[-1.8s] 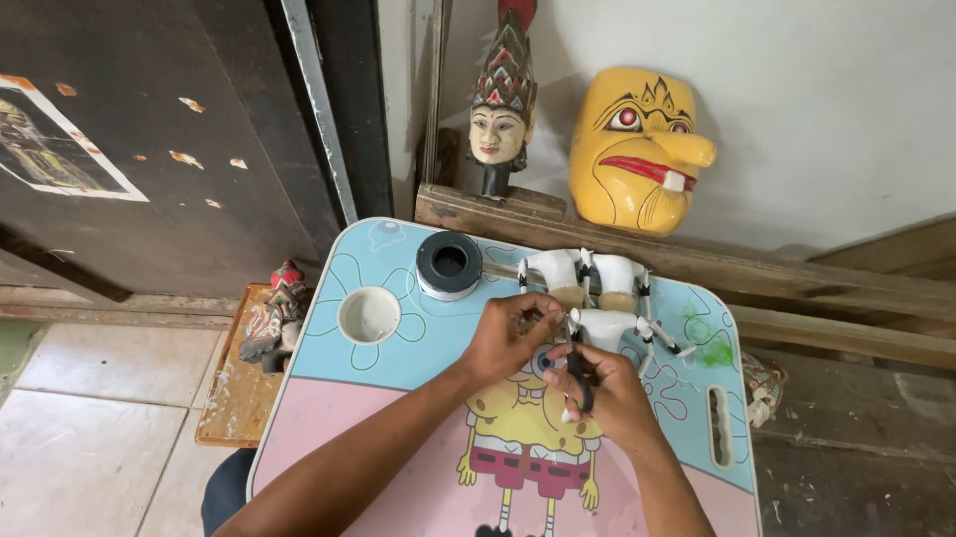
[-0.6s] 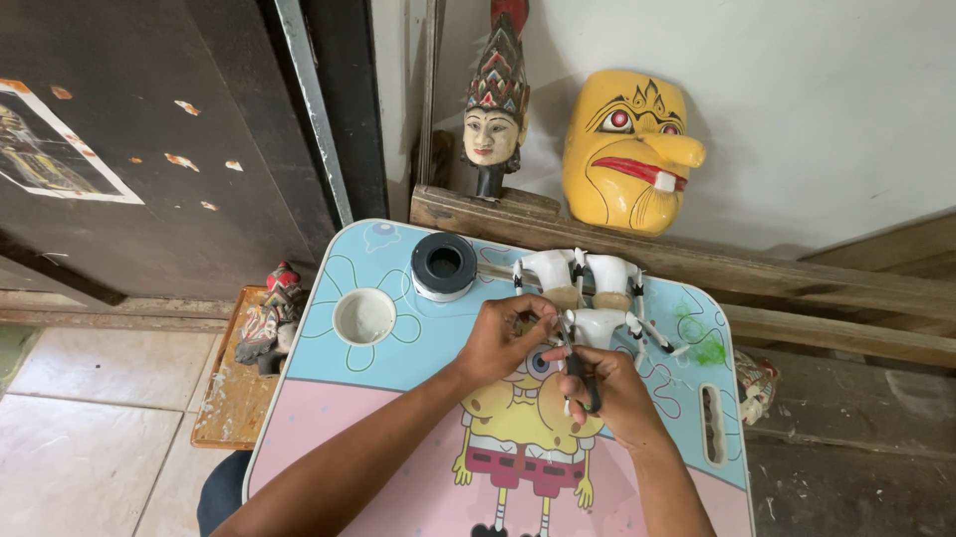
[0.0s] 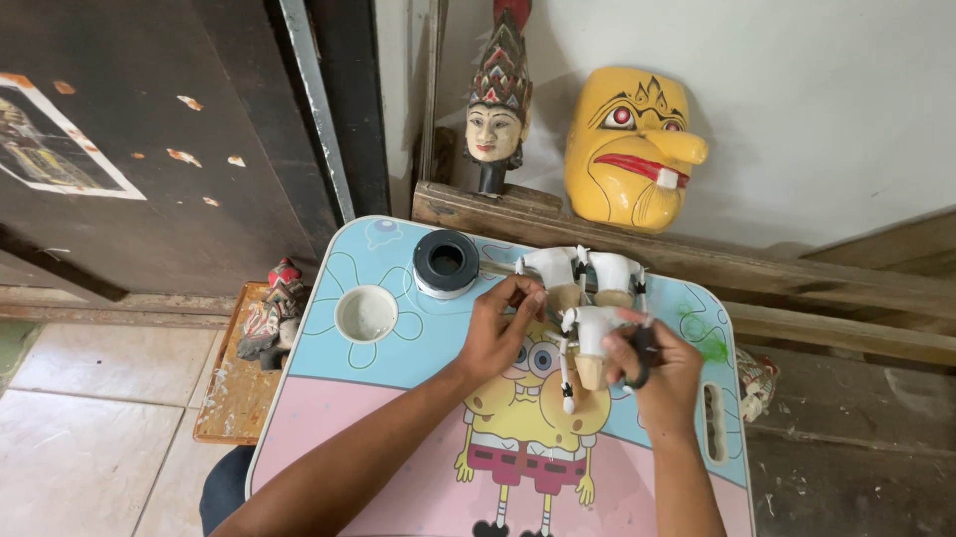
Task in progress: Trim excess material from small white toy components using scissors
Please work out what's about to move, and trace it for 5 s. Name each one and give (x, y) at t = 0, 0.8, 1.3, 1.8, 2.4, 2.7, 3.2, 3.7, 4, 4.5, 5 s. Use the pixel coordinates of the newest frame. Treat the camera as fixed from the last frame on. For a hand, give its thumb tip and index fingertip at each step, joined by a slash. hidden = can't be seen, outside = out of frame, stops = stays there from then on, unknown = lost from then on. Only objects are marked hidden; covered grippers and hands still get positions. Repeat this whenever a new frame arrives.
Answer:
black-handled scissors: (638, 346) (660, 323) (649, 330) (636, 338) (650, 320) (625, 320) (612, 343) (592, 344) (621, 341) (612, 334) (603, 336)
white puppet torso with jointed arms: (593, 340) (596, 343) (588, 350) (582, 357) (585, 444) stops
white puppet torso with jointed arms: (612, 277) (612, 277) (612, 277) (612, 277) (612, 277) (610, 280) (595, 281) (590, 292) (587, 294) stops
left hand: (539, 293)/(548, 302) (570, 325)/(577, 309) (563, 326)/(575, 310) (566, 320)/(576, 307) (557, 312)/(549, 327) (560, 318)/(564, 317) (571, 319)/(557, 259) (546, 289)/(535, 256) (540, 291)/(538, 260) (544, 306)/(549, 268) (546, 292)/(546, 283)
right hand: (606, 343)/(618, 314) (633, 312)/(653, 306) (620, 330)/(629, 319) (605, 346)/(617, 327) (613, 314)/(645, 294) (595, 322)/(631, 295) (601, 329)/(610, 302) (592, 339)/(571, 322) (592, 327)/(609, 313) (573, 334)/(611, 320) (573, 335)/(603, 321)

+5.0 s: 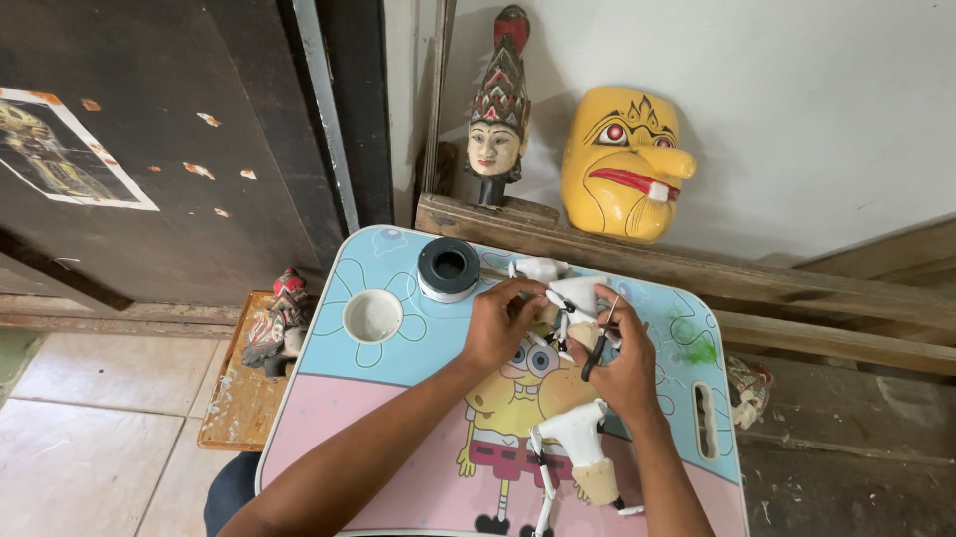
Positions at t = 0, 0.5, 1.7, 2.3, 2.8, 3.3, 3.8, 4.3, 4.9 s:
black-handled scissors: (600, 342) (621, 345) (574, 350) (554, 334) (555, 332) (556, 332) (555, 331) (555, 332) (630, 331)
white puppet torso with jointed arms: (580, 306) (599, 295) (589, 297) stops
left hand: (545, 300)/(545, 291) (552, 308)/(549, 311) (541, 299)/(542, 303) (538, 297)/(538, 295) (539, 295)/(542, 294) (540, 300)/(544, 301) (539, 301)/(543, 303) (539, 303)/(541, 303) (530, 292)/(531, 288)
right hand: (571, 341)/(600, 328) (596, 328)/(613, 343) (543, 370)/(546, 343) (529, 344)/(537, 354) (531, 343)/(541, 352) (531, 341)/(543, 355) (533, 340)/(545, 357) (534, 342)/(542, 358) (601, 312)/(618, 310)

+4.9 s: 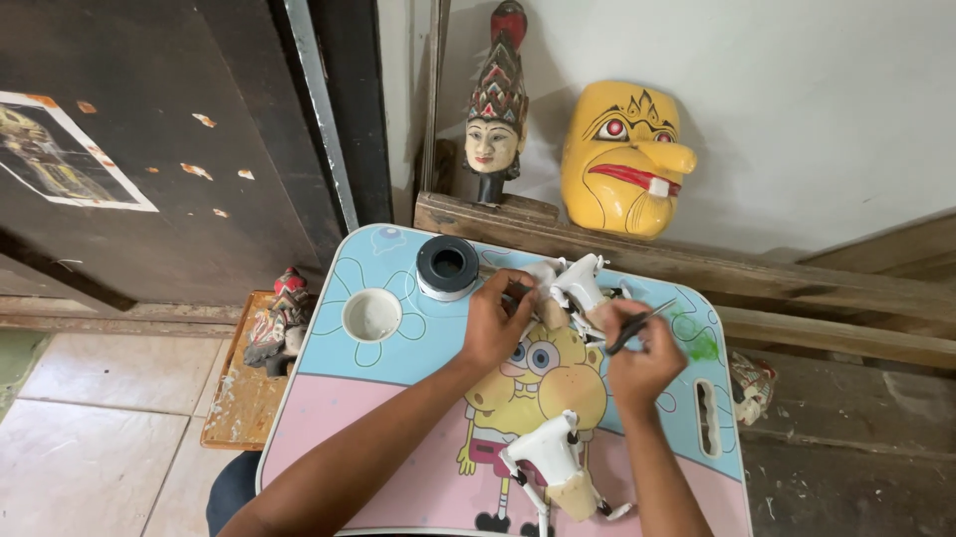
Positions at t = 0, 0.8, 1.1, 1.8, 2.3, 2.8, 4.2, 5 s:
black-handled scissors: (630, 328) (631, 324) (643, 329) (649, 354) (631, 345) (638, 330) (598, 331) (573, 367)
white puppet torso with jointed arms: (584, 288) (598, 290) (622, 290) (620, 308) (600, 302) (613, 288) (607, 290) (606, 298)
left hand: (529, 289)/(530, 286) (540, 303)/(543, 289) (517, 287)/(523, 272) (579, 339)/(578, 291) (572, 333)/(580, 313) (560, 314)/(567, 309) (568, 317)/(570, 311) (558, 312)/(561, 306)
right hand: (600, 309)/(617, 307) (598, 311)/(628, 301) (622, 313)/(650, 302) (627, 342)/(644, 327) (606, 330)/(626, 317) (614, 312)/(639, 306) (581, 320)/(590, 308) (543, 388)/(547, 376)

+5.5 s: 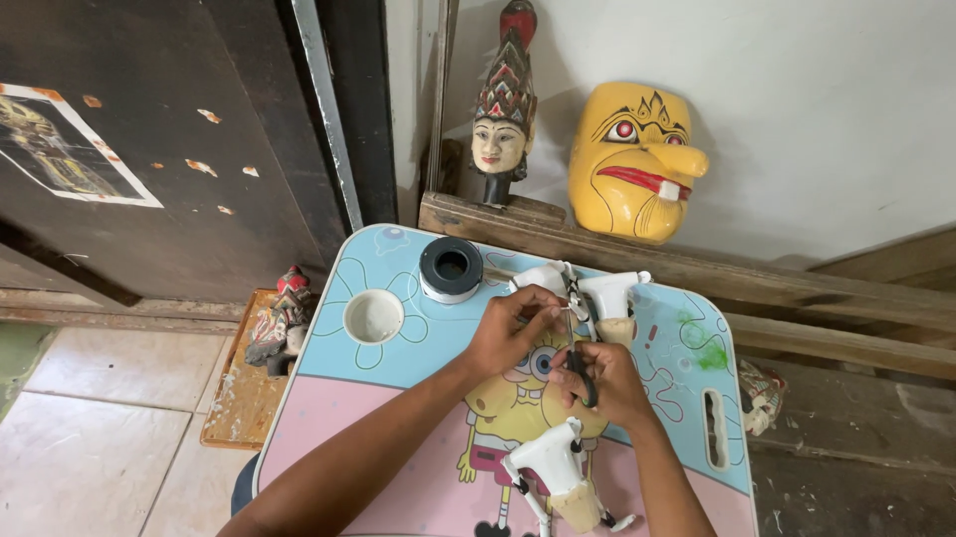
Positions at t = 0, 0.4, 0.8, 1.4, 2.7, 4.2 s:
black-handled scissors: (577, 365) (573, 361) (574, 359) (574, 358) (664, 332) (681, 363)
white puppet torso with jointed arms: (612, 303) (612, 303) (612, 303) (612, 303) (612, 303) (665, 325)
left hand: (561, 313)/(564, 310) (558, 313)/(561, 310) (558, 314)/(560, 311) (551, 313)/(557, 310) (545, 300)/(549, 295) (566, 323)/(573, 290)
right hand: (550, 375)/(552, 367) (545, 372)/(547, 363) (545, 372)/(547, 362) (545, 371)/(548, 363) (646, 313)/(673, 309) (691, 350)/(649, 314)

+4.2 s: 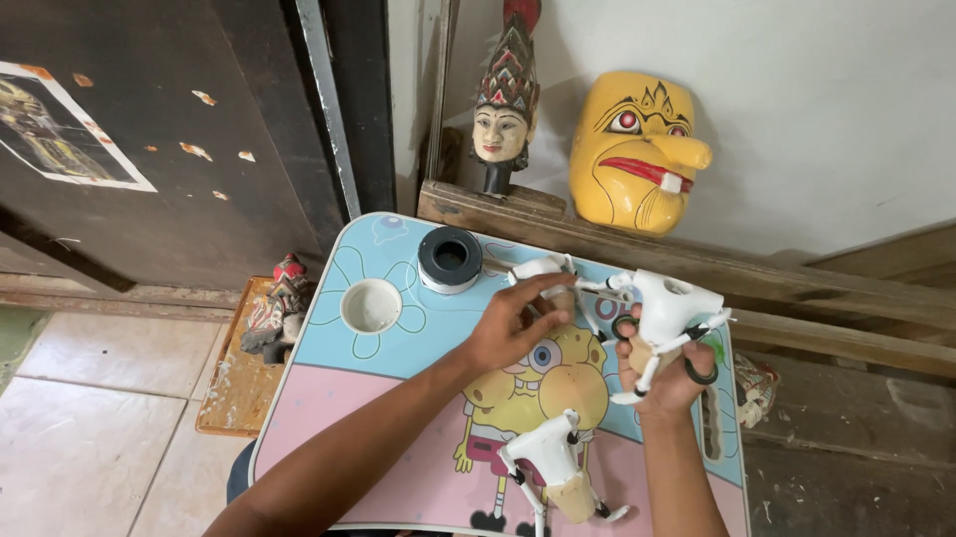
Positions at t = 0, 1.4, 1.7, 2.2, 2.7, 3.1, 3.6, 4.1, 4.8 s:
black-handled scissors: (680, 357) (672, 347) (667, 347) (659, 336) (626, 333) (644, 333) (634, 347) (580, 361) (580, 358)
white puppet torso with jointed arms: (665, 318) (648, 310) (642, 308) (629, 295) (624, 296) (608, 299) stops
left hand: (565, 314)/(574, 281) (576, 340)/(579, 331) (573, 336)/(577, 324) (569, 320)/(574, 308) (564, 313)/(571, 308) (562, 316)/(565, 305) (562, 314)/(563, 304) (556, 312)/(564, 302) (554, 309)/(560, 301)
right hand: (690, 344)/(648, 307) (677, 329)/(630, 306) (670, 327)/(624, 307) (659, 305)/(617, 297) (644, 307)/(629, 315) (614, 314)/(628, 311) (604, 330)/(636, 318) (550, 378)/(553, 360) (554, 374)/(554, 353)

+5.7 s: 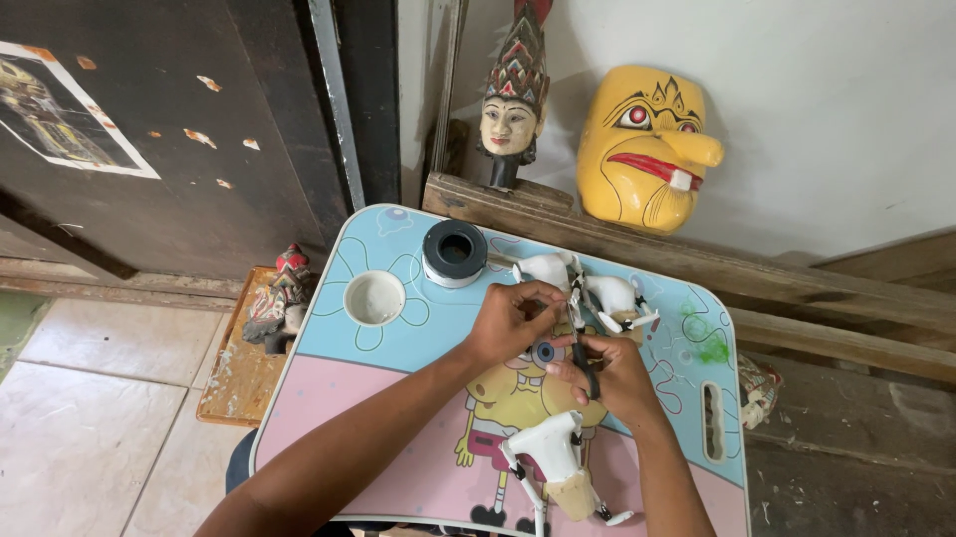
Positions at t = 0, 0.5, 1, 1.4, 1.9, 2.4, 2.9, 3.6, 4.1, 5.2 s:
black-handled scissors: (580, 355) (579, 354) (580, 354) (580, 354) (581, 353) (581, 354) (581, 353) (579, 350) (587, 349) (604, 331)
left hand: (558, 308)/(562, 301) (561, 310)/(562, 301) (561, 312)/(563, 303) (563, 309)/(565, 302) (567, 310)/(569, 303) (567, 309)/(568, 303) (564, 309)/(568, 304) (560, 308)/(564, 304) (560, 299)/(567, 299) (526, 271)/(544, 273)
right hand: (554, 370)/(555, 346) (550, 369)/(551, 346) (549, 366)/(551, 344) (549, 366)/(552, 343) (550, 366)/(554, 343) (550, 367)/(555, 340) (550, 363)/(556, 340) (549, 363)/(551, 343) (578, 351)/(561, 343) (568, 334)/(592, 318)

